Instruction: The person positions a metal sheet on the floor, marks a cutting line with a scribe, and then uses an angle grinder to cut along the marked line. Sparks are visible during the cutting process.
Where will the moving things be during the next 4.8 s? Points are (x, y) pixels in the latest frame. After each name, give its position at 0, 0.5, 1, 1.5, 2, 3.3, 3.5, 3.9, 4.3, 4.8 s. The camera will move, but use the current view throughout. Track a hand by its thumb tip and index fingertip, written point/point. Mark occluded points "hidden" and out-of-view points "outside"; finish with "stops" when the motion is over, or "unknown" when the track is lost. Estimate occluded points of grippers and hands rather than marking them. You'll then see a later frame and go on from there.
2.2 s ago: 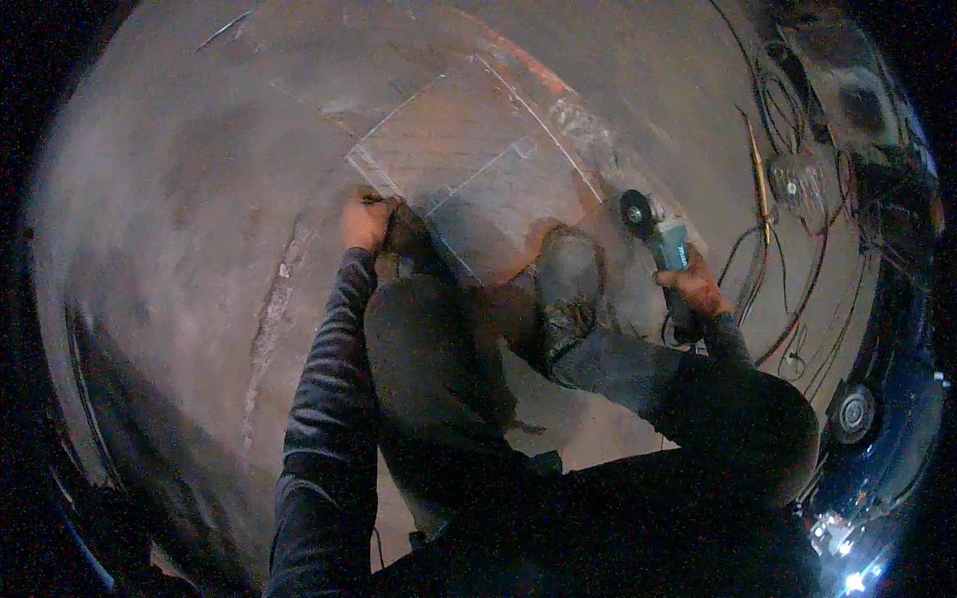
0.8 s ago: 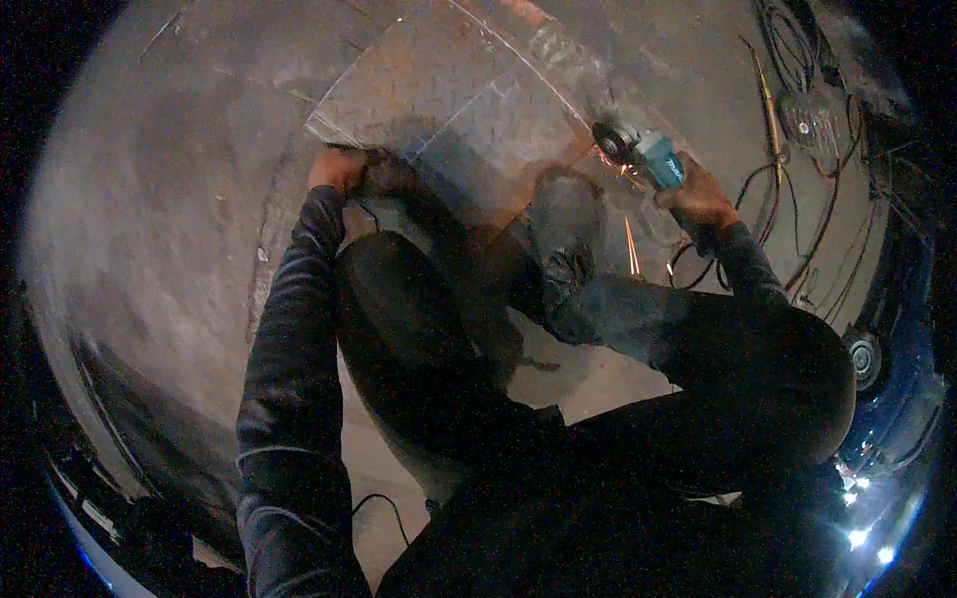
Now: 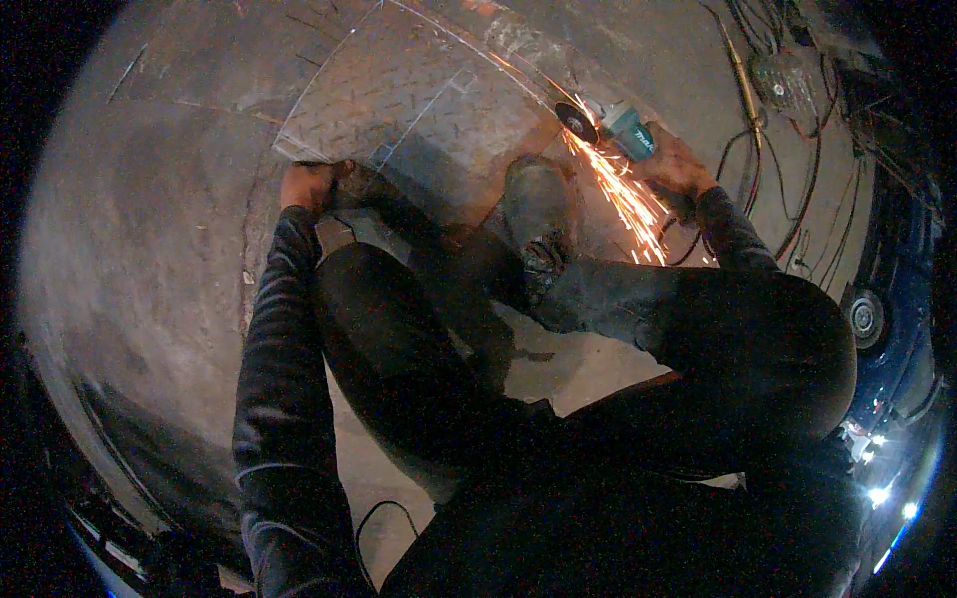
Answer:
left hand: (344, 167)/(326, 154) (347, 167)/(327, 156) (339, 169)/(318, 157) (363, 159)/(339, 151) (353, 162)/(336, 154) (342, 164)/(328, 164) (348, 163)/(337, 160) (358, 158)/(341, 158) (354, 168)/(332, 155) (352, 158)/(336, 152)
right hand: (634, 169)/(640, 128) (640, 170)/(646, 126) (630, 168)/(642, 123) (637, 166)/(650, 125) (633, 160)/(641, 122) (632, 161)/(638, 110) (633, 161)/(634, 112) (636, 165)/(632, 105) (632, 161)/(632, 121) (629, 155)/(636, 106)

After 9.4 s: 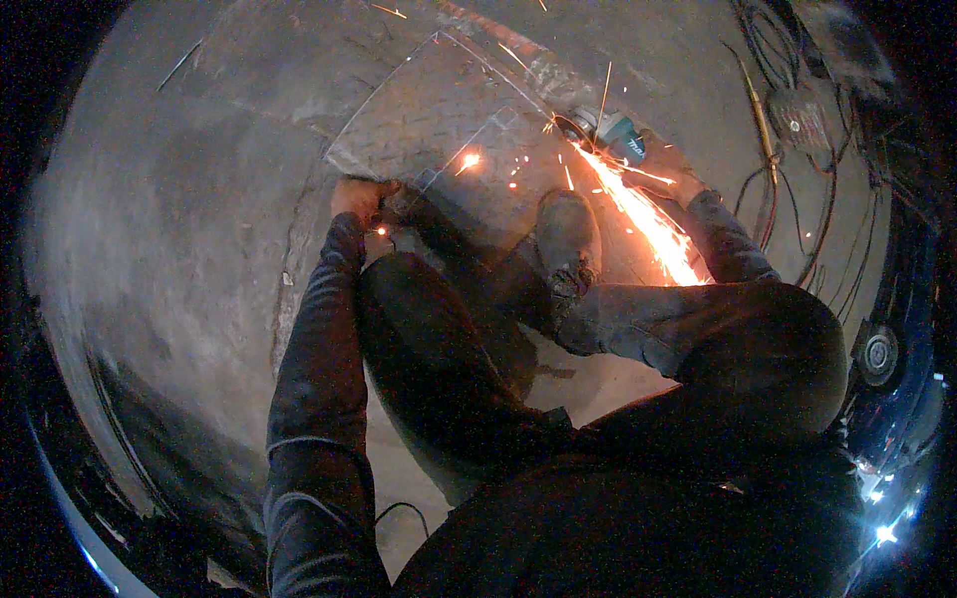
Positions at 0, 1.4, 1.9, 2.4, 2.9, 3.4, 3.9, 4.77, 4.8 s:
teal angle grinder: (621, 139) (612, 131) (608, 131) (603, 126) (605, 126) (609, 126) (606, 125) (614, 137) (614, 136)
right hand: (632, 182)/(633, 133) (621, 177)/(634, 137) (612, 169)/(621, 122) (609, 165)/(622, 120) (604, 164)/(613, 122) (612, 164)/(622, 116) (606, 162)/(620, 112) (616, 177)/(629, 129) (618, 177)/(632, 130)

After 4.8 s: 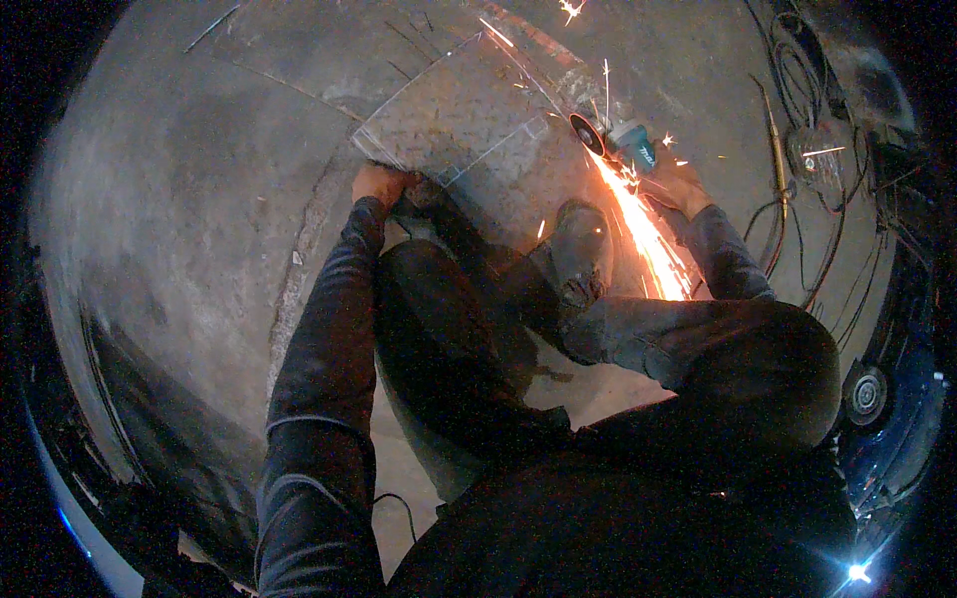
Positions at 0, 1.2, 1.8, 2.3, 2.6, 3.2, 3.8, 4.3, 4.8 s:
teal angle grinder: (634, 147) (619, 124) (623, 124) (619, 118) (622, 117) (625, 116) (623, 122) (616, 113) (616, 107)
right hand: (637, 188)/(652, 142) (618, 159)/(631, 123) (624, 162)/(636, 121) (621, 158)/(638, 123) (628, 156)/(642, 124) (625, 152)/(640, 119) (624, 154)/(640, 123) (614, 151)/(631, 115) (619, 145)/(637, 109)

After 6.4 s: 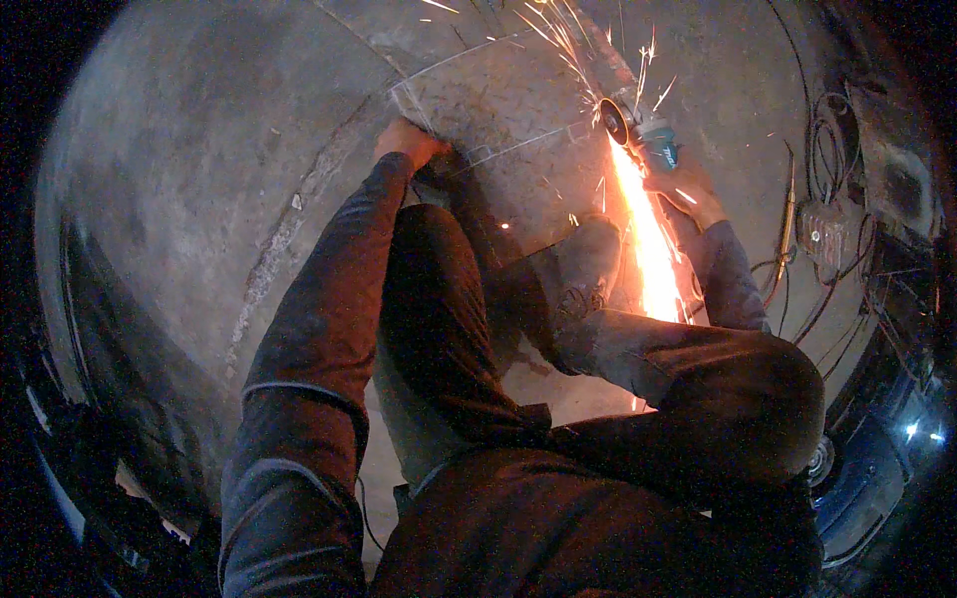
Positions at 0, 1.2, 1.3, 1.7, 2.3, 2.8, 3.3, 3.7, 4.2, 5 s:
teal angle grinder: (656, 144) (658, 126) (655, 120) (660, 122) (658, 123) (654, 123) (653, 123) (650, 116) (653, 113) (656, 121)
right hand: (647, 172)/(658, 148) (645, 159)/(664, 132) (645, 156)/(663, 130) (649, 160)/(665, 138) (648, 161)/(670, 131) (644, 163)/(667, 128) (648, 161)/(664, 128) (645, 158)/(665, 126) (641, 152)/(662, 122) (645, 167)/(661, 124)

